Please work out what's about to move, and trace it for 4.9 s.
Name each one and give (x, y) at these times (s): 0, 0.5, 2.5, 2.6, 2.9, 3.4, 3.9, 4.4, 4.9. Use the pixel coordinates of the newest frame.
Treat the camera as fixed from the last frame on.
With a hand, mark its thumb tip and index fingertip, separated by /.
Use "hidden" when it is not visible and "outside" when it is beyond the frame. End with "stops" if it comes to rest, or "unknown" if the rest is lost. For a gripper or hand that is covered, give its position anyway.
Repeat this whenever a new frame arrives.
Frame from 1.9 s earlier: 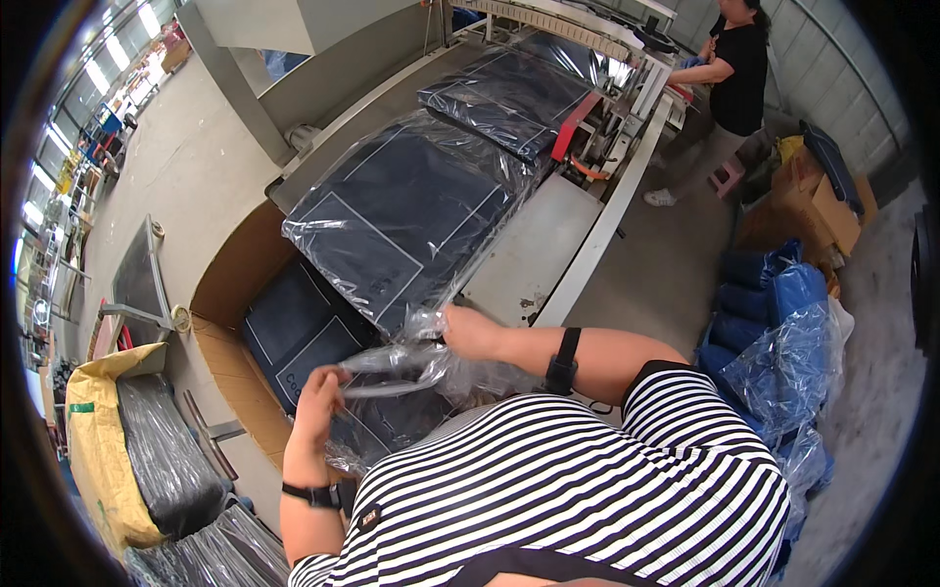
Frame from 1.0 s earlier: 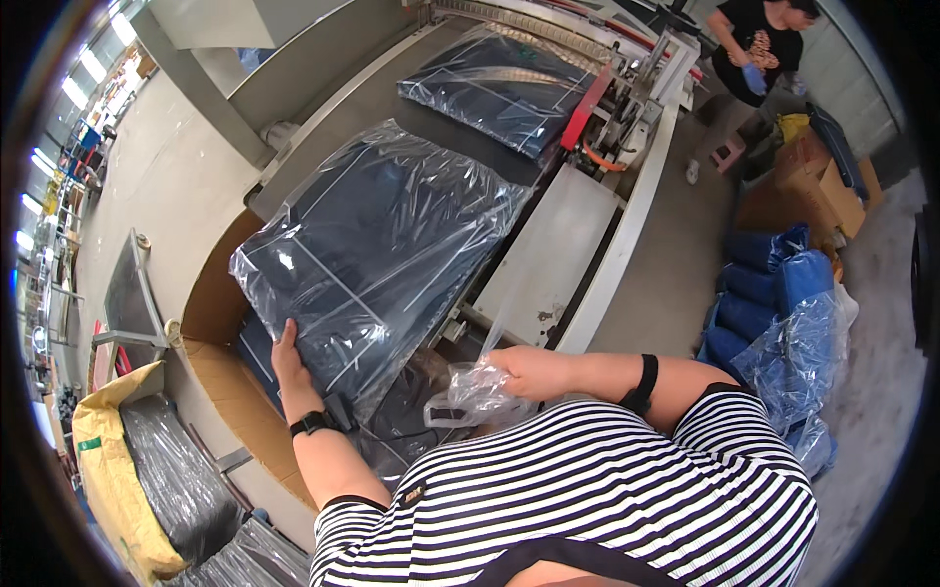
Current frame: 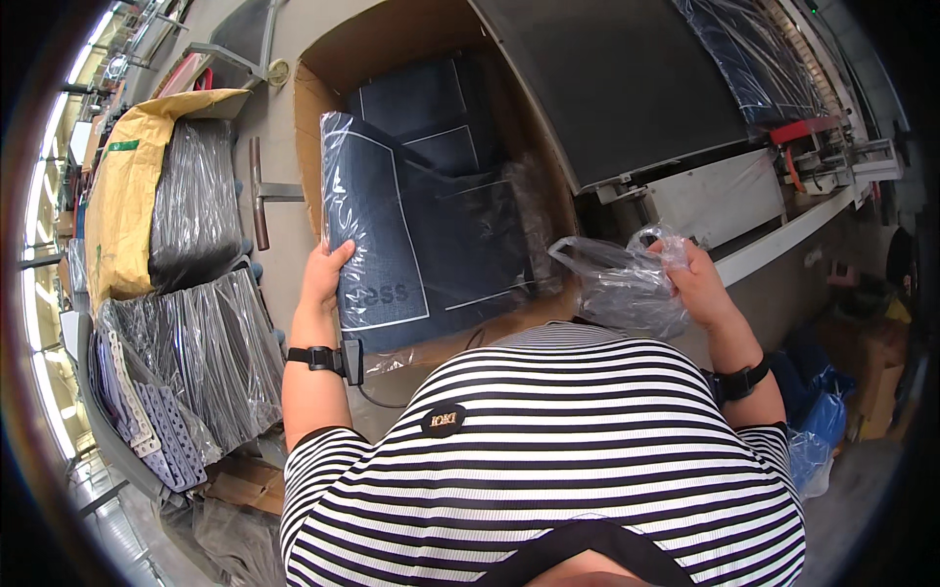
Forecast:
plastic-wrapped navy mat: (429, 242) (447, 250) (597, 224) stops
clear plastic film scrap: (624, 282) (618, 278) (668, 239) (668, 240) (668, 238) (683, 236) (680, 248) (652, 258) (652, 255)
left hand: (354, 241)/(356, 232) (382, 272)/(364, 260) (658, 251)/(654, 247) (654, 250)/(651, 246) (640, 242)/(633, 236) (641, 279)/(678, 204) (659, 283)/(665, 261) (600, 270)/(607, 261) (614, 256)/(617, 242)
right hand: (666, 265)/(651, 249) (656, 255)/(645, 244) (732, 195)/(729, 192) (730, 194)/(726, 193) (733, 195)/(728, 202) (744, 195)/(743, 196) (749, 190)/(747, 190) (736, 193)/(729, 199) (732, 205)/(733, 209)

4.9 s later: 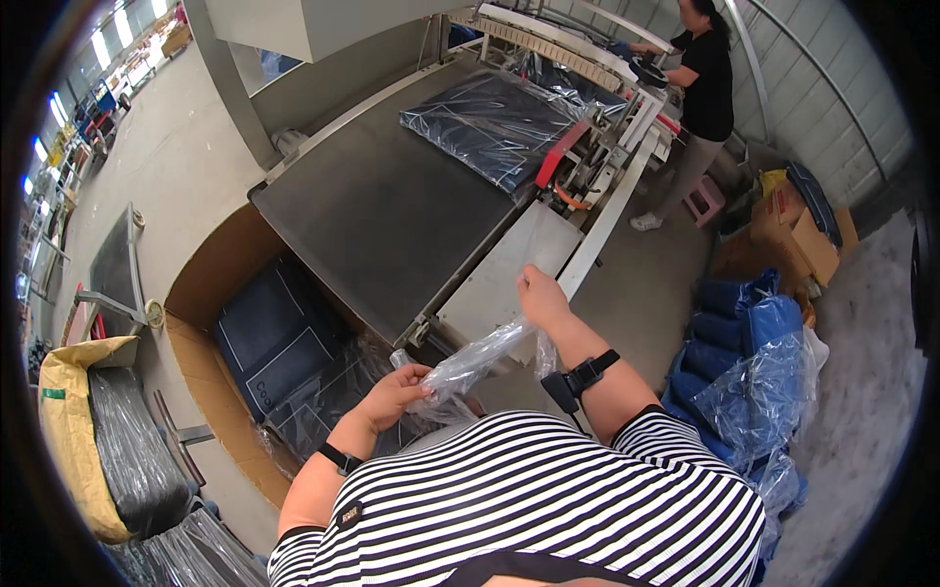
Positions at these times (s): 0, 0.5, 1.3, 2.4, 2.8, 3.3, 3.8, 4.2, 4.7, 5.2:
plastic-wrapped navy mat: (492, 126) (492, 126) (492, 126) (492, 126) (492, 126) (492, 126) (492, 126) (492, 126) (373, 243) (356, 255)
clear plastic film scrap: (470, 364) (467, 367) (467, 367) (434, 377) (432, 354) (435, 390) (414, 404) (398, 404) (491, 399) (455, 397)
left hand: (431, 386)/(436, 371) (427, 382)/(434, 369) (424, 380)/(432, 369) (404, 365)/(398, 346) (456, 337)/(458, 295) (401, 351)/(386, 364) (393, 450)/(364, 455) (360, 385)/(334, 355) (319, 308)/(325, 319) (275, 298)/(279, 294)
right hand: (520, 276)/(526, 277) (516, 282)/(523, 284) (516, 286)/(521, 287) (464, 337)/(468, 335) (413, 384)/(414, 385) (447, 313)/(451, 331) (433, 329)/(423, 329) (428, 361)/(419, 363) (539, 367)/(530, 374) (491, 371)/(482, 376)

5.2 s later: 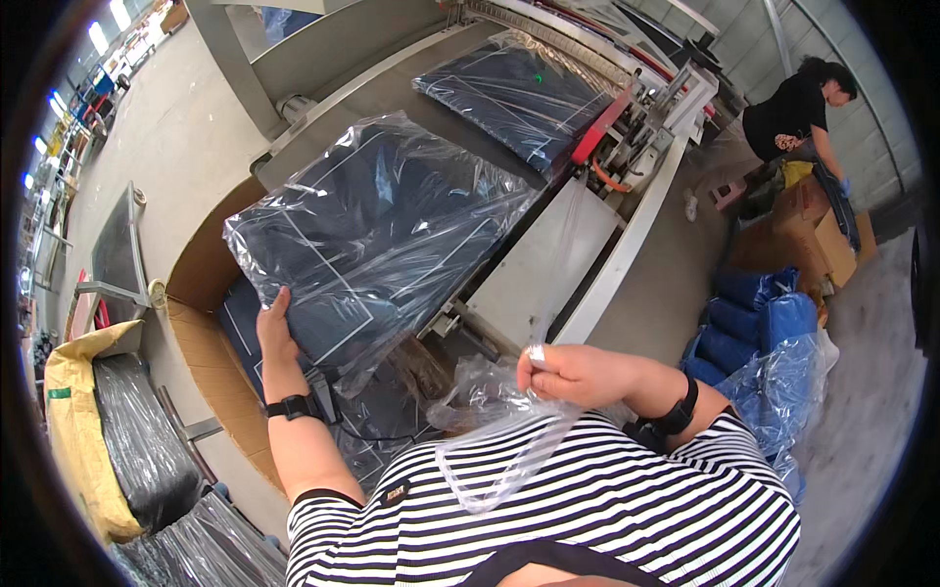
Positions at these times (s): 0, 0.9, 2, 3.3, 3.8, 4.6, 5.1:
plastic-wrapped navy mat: (374, 242) (274, 474) (378, 412) stops
clear plastic film scrap: (496, 411) (487, 423) (456, 422) (449, 397) (489, 330) (477, 312) (470, 290)
left hand: (282, 289)/(286, 284) (248, 447)/(249, 441) (420, 419)/(403, 354) (488, 331)/(502, 318) (461, 243)/(467, 243) (499, 316)/(486, 261) (467, 289)/(455, 282)
right hand: (537, 383)/(526, 387) (518, 364)/(511, 370) (470, 346)/(459, 343) (470, 364)/(466, 341) (501, 309)/(500, 272) (482, 288)/(478, 273) (544, 273)/(526, 259)

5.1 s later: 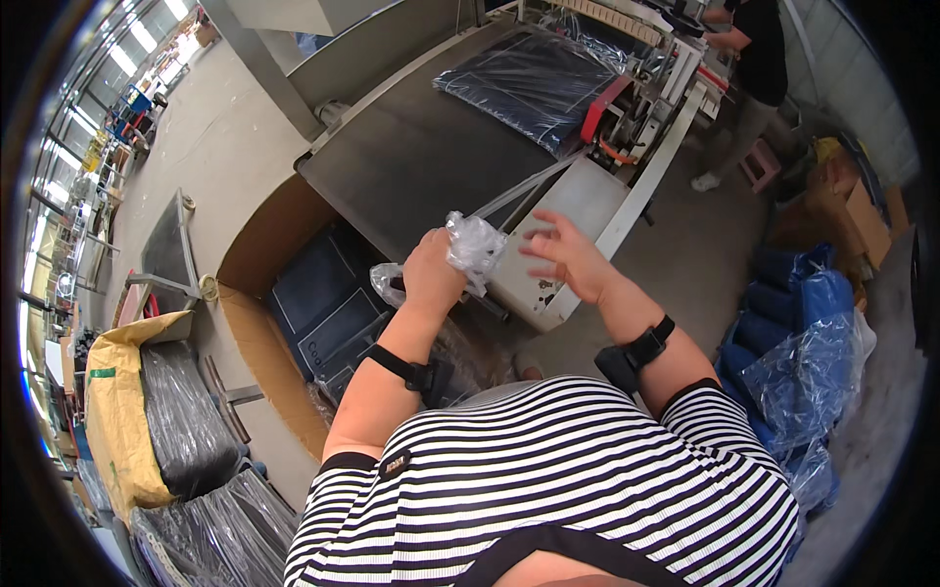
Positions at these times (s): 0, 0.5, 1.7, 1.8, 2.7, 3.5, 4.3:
clear plastic film scrap: (470, 249) (508, 316) (486, 328) (471, 334) (429, 300) (373, 341) (462, 276)
left hand: (467, 248)/(457, 243) (502, 311)/(503, 297) (487, 329)/(485, 319) (476, 335)/(473, 324) (440, 302)/(437, 288) (383, 338)/(392, 330) (463, 259)/(467, 258)
right hand: (532, 230)/(525, 224) (569, 186)/(566, 183) (526, 201)/(536, 198) (515, 211)/(526, 205) (456, 313)/(458, 304) (398, 381)/(375, 379) (513, 235)/(509, 238)

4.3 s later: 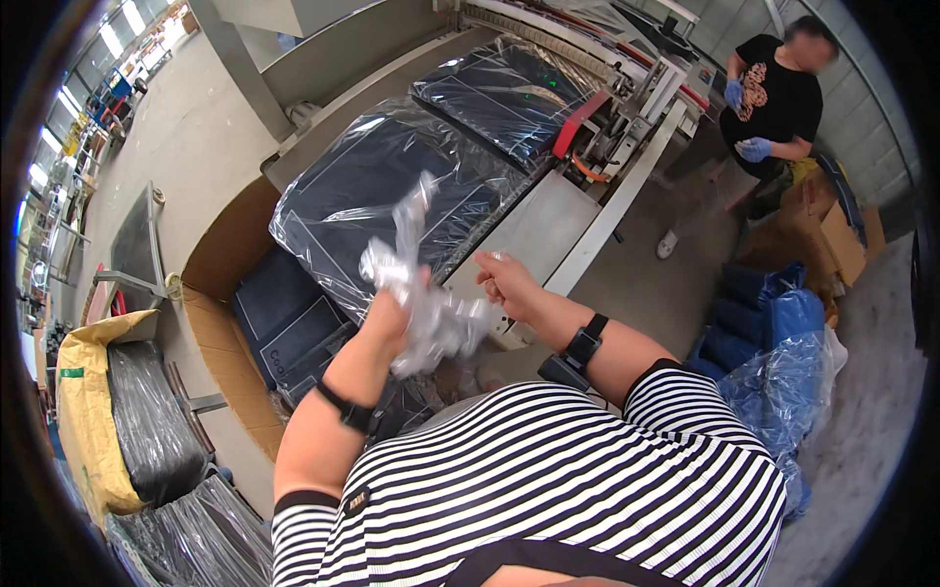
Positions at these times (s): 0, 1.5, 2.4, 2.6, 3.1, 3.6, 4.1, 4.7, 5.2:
plastic-wrapped navy mat: (394, 198) (373, 222) (283, 410) (294, 424) (353, 404) (351, 403) (344, 405) (346, 395) (353, 396)
clear plastic film scrap: (423, 293) (471, 299) (487, 313) (488, 312) (496, 321) (469, 330) (461, 369) (407, 414) (356, 366)
left hand: (424, 278)/(428, 276) (292, 273)/(301, 270) (221, 366)/(227, 360) (230, 396)/(240, 384) (311, 461)/(296, 453) (367, 476)/(356, 462) (367, 468)/(358, 451) (284, 406)/(279, 394) (260, 363)/(265, 365)
right hand: (477, 252)/(473, 255) (485, 274)/(480, 276) (505, 251)/(497, 254) (505, 247)/(498, 251) (508, 251)/(505, 251) (486, 282)/(510, 264) (486, 338)/(492, 316) (470, 426)/(478, 374) (333, 327)/(334, 315)

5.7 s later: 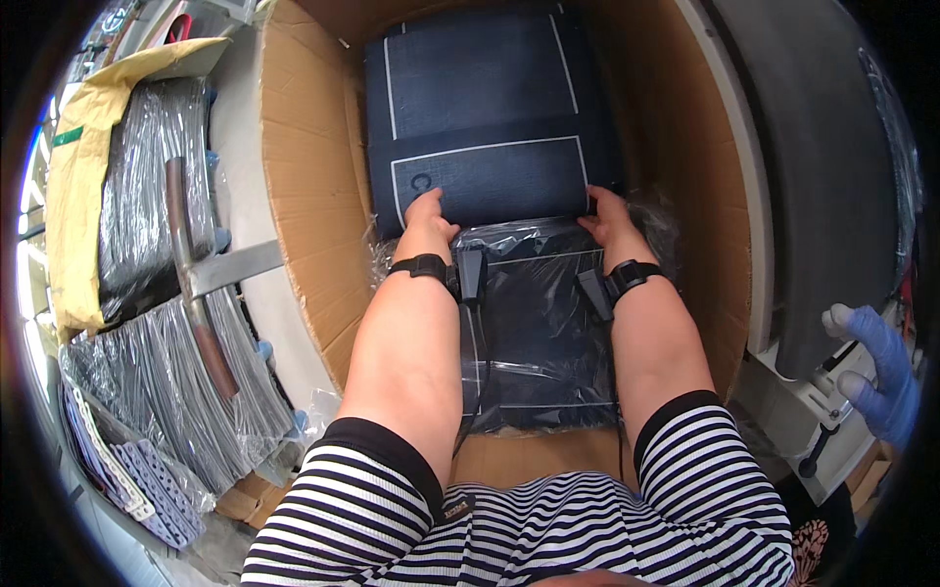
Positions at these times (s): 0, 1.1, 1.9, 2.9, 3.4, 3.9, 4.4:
unwrapped folded navy mats: (485, 132) (486, 117) (395, 418) hidden hidden hidden hidden
left hand: (442, 185)/(433, 204) (437, 171)/(438, 171) (218, 460)/(208, 348) unknown
right hand: (590, 185)/(597, 190) (592, 174)/(604, 172) (634, 316)/(616, 294) outside (714, 439)/(701, 411) (627, 188)/(625, 183) (586, 162)/(598, 173)

